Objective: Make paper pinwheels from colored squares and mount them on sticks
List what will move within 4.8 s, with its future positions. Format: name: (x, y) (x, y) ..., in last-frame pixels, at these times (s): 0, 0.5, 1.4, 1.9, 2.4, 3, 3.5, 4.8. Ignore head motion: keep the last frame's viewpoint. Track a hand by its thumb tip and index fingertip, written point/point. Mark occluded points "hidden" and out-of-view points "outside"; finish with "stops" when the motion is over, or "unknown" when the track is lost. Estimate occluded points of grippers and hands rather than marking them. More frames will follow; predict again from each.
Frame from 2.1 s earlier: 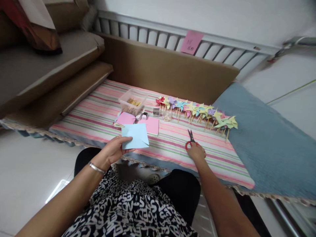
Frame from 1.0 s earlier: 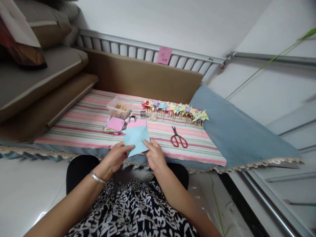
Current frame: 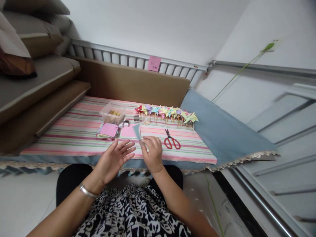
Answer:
light blue pinwheel paper: (138, 133) (126, 146) (133, 155) (133, 157) (125, 149) (126, 150) (128, 149) (129, 155)
left hand: (118, 138)/(129, 141) (123, 145)/(126, 140) (129, 150)/(132, 153) (133, 156)/(133, 157) (124, 147)/(125, 145) (129, 150)/(129, 149) (131, 152)/(130, 151) (130, 156)/(131, 153)
right hand: (144, 143)/(140, 141) (142, 149)/(138, 143) (139, 149)/(140, 151) (135, 149)/(139, 150) (140, 156)/(137, 149) (137, 161)/(132, 161) (132, 156)/(132, 157) (135, 151)/(137, 136)

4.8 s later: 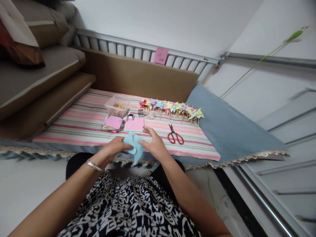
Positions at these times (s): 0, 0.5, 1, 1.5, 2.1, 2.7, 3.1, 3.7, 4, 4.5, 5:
light blue pinwheel paper: (134, 146) (137, 148) (138, 142) (136, 141) (131, 139) (134, 141) (136, 143) (136, 143) (136, 143) (136, 144) (139, 152)
left hand: (135, 147)/(135, 144) (135, 150)/(137, 148) (134, 140)/(134, 138) (137, 142)/(136, 142) (131, 140)/(130, 139) (134, 142)/(132, 142) (136, 144)/(135, 145) (137, 144)/(136, 145) (138, 145)/(137, 145) (138, 147)/(136, 146) (137, 155)/(137, 154)
right hand: (140, 142)/(142, 128) (137, 150)/(135, 134) (139, 142)/(141, 131) (136, 141)/(140, 131) (144, 154)/(138, 144) (139, 149)/(138, 150) (138, 145)/(137, 146) (138, 144)/(137, 145) (138, 144)/(138, 145) (138, 145)/(138, 146) (140, 151)/(138, 132)

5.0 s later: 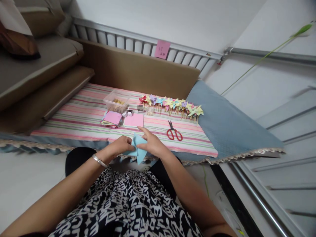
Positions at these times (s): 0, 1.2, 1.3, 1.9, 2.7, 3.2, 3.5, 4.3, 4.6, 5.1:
light blue pinwheel paper: (137, 147) (138, 139) (138, 139) (131, 135) (128, 133) (129, 136) (133, 137) (133, 138) (132, 138) (135, 145)
left hand: (135, 150)/(135, 149) (138, 139)/(139, 136) (138, 140)/(138, 137) (130, 134)/(128, 136) (128, 132)/(126, 133) (129, 135)/(127, 136) (134, 137)/(132, 138) (134, 138)/(133, 138) (133, 139)/(133, 138) (135, 146)/(135, 146)
right hand: (138, 146)/(137, 127) (139, 137)/(144, 126) (139, 137)/(143, 126) (141, 140)/(142, 130) (136, 141)/(130, 138) (134, 144)/(130, 143) (134, 140)/(134, 141) (136, 140)/(136, 142) (135, 139)/(135, 141) (137, 145)/(134, 132)

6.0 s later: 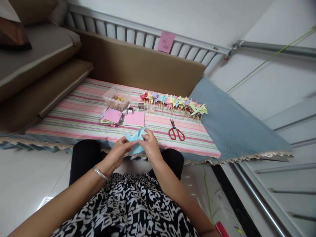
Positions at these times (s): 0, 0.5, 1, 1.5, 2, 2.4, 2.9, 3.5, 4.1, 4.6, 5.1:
light blue pinwheel paper: (137, 142) (132, 140) (131, 139) (132, 139) (132, 139) (133, 140) (133, 140) (124, 132) (127, 133) (126, 135) (124, 131)
left hand: (137, 141)/(137, 138) (134, 139)/(134, 138) (133, 139)/(131, 138) (134, 139)/(132, 138) (134, 138)/(133, 138) (135, 139)/(134, 137) (134, 139)/(133, 138) (125, 132)/(123, 133) (127, 136)/(125, 134) (128, 137)/(127, 135) (125, 133)/(122, 133)
right hand: (138, 140)/(140, 130) (135, 140)/(139, 131) (138, 143)/(136, 135) (138, 145)/(135, 135) (139, 142)/(136, 135) (140, 141)/(138, 135) (140, 140)/(137, 136) (139, 141)/(138, 138) (134, 134)/(133, 139) (132, 135)/(133, 140) (135, 138)/(133, 140)

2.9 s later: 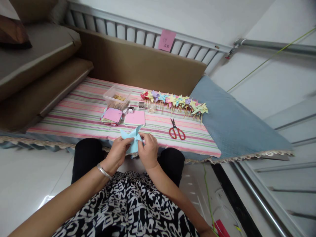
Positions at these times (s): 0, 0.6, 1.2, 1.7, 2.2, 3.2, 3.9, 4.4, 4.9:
light blue pinwheel paper: (134, 139) (125, 131) (128, 132) (128, 134) (125, 130) (133, 143) (130, 142) (129, 140) (128, 140)
left hand: (135, 138)/(134, 137) (126, 131)/(124, 132) (128, 135)/(126, 133) (129, 136)/(128, 134) (126, 132)/(124, 132) (135, 142)/(132, 140) (131, 140)/(130, 140) (129, 140)/(128, 138) (128, 140)/(127, 139)
right hand: (141, 139)/(138, 135) (140, 140)/(140, 137) (135, 133)/(135, 138) (134, 134)/(135, 139) (136, 137)/(134, 139) (134, 143)/(136, 143) (133, 148)/(133, 141) (135, 152)/(134, 138) (136, 150)/(133, 139)

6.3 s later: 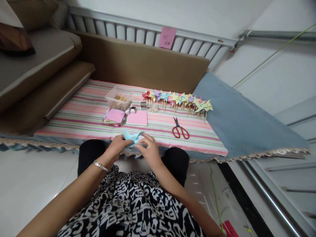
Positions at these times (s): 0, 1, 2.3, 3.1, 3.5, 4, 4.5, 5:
light blue pinwheel paper: (133, 139) (133, 141) (135, 143) (145, 121) (140, 115) (112, 97) stops
left hand: (135, 141)/(134, 140) (136, 142)/(135, 140) (139, 143)/(138, 142) (147, 122)/(146, 122) (140, 114)/(140, 115) (112, 98)/(110, 100) (114, 97)/(113, 100) (114, 99)/(114, 100)
right hand: (136, 145)/(137, 144) (136, 143)/(135, 142) (140, 143)/(139, 143) (146, 122)/(145, 122) (143, 117)/(144, 118) (143, 105)/(143, 106) unknown

